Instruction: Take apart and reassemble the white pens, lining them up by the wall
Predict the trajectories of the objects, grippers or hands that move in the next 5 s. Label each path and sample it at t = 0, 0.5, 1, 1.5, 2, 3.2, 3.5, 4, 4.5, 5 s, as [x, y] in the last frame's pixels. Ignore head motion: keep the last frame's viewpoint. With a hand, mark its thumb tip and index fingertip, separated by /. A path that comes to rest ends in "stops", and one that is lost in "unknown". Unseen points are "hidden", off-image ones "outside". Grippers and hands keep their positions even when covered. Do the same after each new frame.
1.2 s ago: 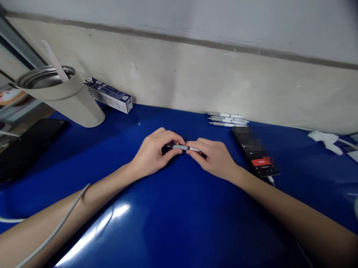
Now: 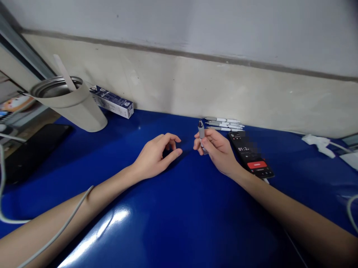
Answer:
white pen with grey grip: [203, 139] [191, 147] [188, 151] [188, 150] [188, 150] [188, 151] [188, 151] [188, 151] [188, 146] [183, 109]
left hand: [181, 151]/[180, 143] [182, 152]/[180, 146] [179, 151]/[178, 151] [181, 151]/[179, 148] [179, 149]/[178, 152] [181, 151]/[179, 152] [180, 149]/[178, 152] [180, 150]/[178, 154] [178, 143]/[166, 147] [170, 137]/[165, 144]
right hand: [202, 138]/[196, 137] [192, 149]/[188, 150] [190, 153]/[184, 152] [189, 153]/[185, 152] [189, 153]/[186, 153] [189, 153]/[186, 153] [189, 153]/[186, 153] [190, 154]/[185, 153] [190, 150]/[185, 147] [206, 112]/[201, 113]

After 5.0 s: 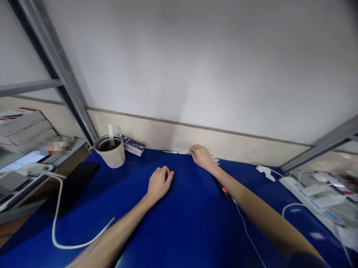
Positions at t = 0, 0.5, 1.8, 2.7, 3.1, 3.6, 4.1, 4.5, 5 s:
white pen with grey grip: [205, 163] [205, 162] [182, 180] [182, 182] [183, 181] [183, 182] [183, 181] [182, 182] [185, 180]
left hand: [172, 171]/[168, 177] [173, 172]/[171, 173] [176, 175]/[175, 180] [176, 179]/[176, 180] [177, 178]/[176, 182] [178, 180]/[177, 178] [178, 181]/[178, 178] [175, 176]/[171, 184] [171, 173]/[174, 172]
right hand: [193, 153]/[190, 152] [201, 157]/[197, 156] [182, 179]/[179, 179] [184, 182]/[181, 183] stops

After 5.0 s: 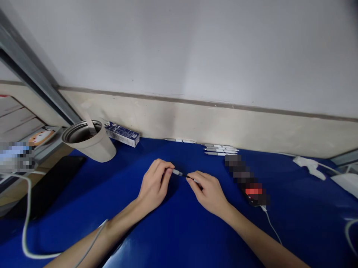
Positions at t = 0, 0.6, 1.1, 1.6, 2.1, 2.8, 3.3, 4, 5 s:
grey pen grip section: [176, 172] [172, 174] [173, 181] [172, 187] [170, 194] [170, 194] [170, 194] [172, 171] [175, 170]
left hand: [170, 170]/[174, 169] [167, 171]/[170, 171] [175, 174]/[176, 174] [181, 181]/[179, 184] [174, 173]/[178, 175] [176, 176]/[179, 175] [164, 184]/[171, 179] [166, 170]/[171, 170] [167, 170]/[174, 170]

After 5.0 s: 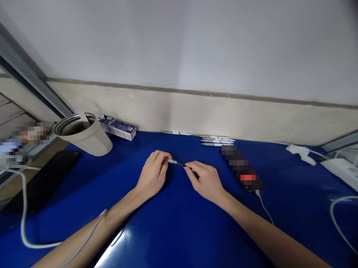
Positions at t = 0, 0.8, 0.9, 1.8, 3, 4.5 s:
grey pen grip section: [172, 161] [176, 166] [177, 165] [176, 167] stops
left hand: [165, 161]/[171, 161] [171, 166]/[176, 165] [172, 167]/[176, 166] [177, 172]/[179, 169] [173, 165]/[174, 166] [175, 169]/[177, 165]

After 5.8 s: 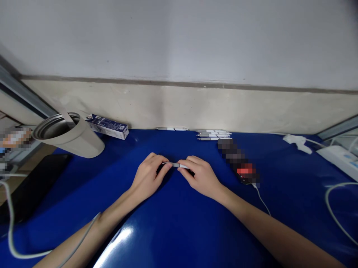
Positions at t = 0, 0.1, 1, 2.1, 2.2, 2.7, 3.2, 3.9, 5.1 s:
white pen with grey grip: [181, 166] [181, 166] [190, 157] [181, 168] [181, 168] [178, 159] [175, 134] [173, 131] [173, 131]
white pen with grey grip: [214, 138] [214, 138] [214, 138] [214, 138] [214, 138] [214, 138] [214, 138] [194, 139] [179, 167]
grey pen grip section: [175, 165] [175, 165] [185, 152] [175, 167] [175, 167] [170, 155] [163, 133] [163, 130] [163, 130]
left hand: [171, 164]/[170, 165] [171, 164]/[170, 165] [172, 166]/[170, 162] [171, 166]/[169, 171] [172, 166]/[169, 173] [160, 153]/[158, 150] [162, 160]/[164, 159] [166, 162]/[165, 154] [173, 165]/[169, 172]
right hand: [182, 168]/[177, 168] [181, 167]/[178, 168] [188, 159]/[188, 166] [180, 169]/[178, 173] [180, 169]/[178, 174] [184, 163]/[180, 162] [176, 136]/[175, 133] [189, 141]/[183, 140] [179, 167]/[184, 171]

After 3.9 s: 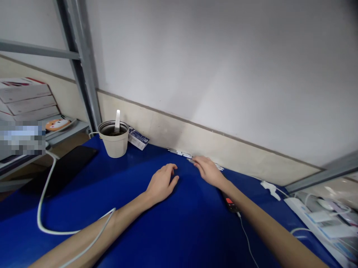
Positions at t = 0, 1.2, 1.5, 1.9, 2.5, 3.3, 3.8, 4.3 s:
white pen with grey grip: [200, 165] [187, 183] stops
left hand: [177, 177]/[177, 170] [181, 181]/[175, 186] [181, 181]/[175, 186] [181, 182]/[174, 187] [181, 183]/[178, 182] [181, 182]/[176, 185] stops
right hand: [195, 165]/[190, 163] [185, 183]/[186, 189] [185, 183]/[184, 187] [185, 184]/[185, 189] [185, 183]/[186, 188] stops

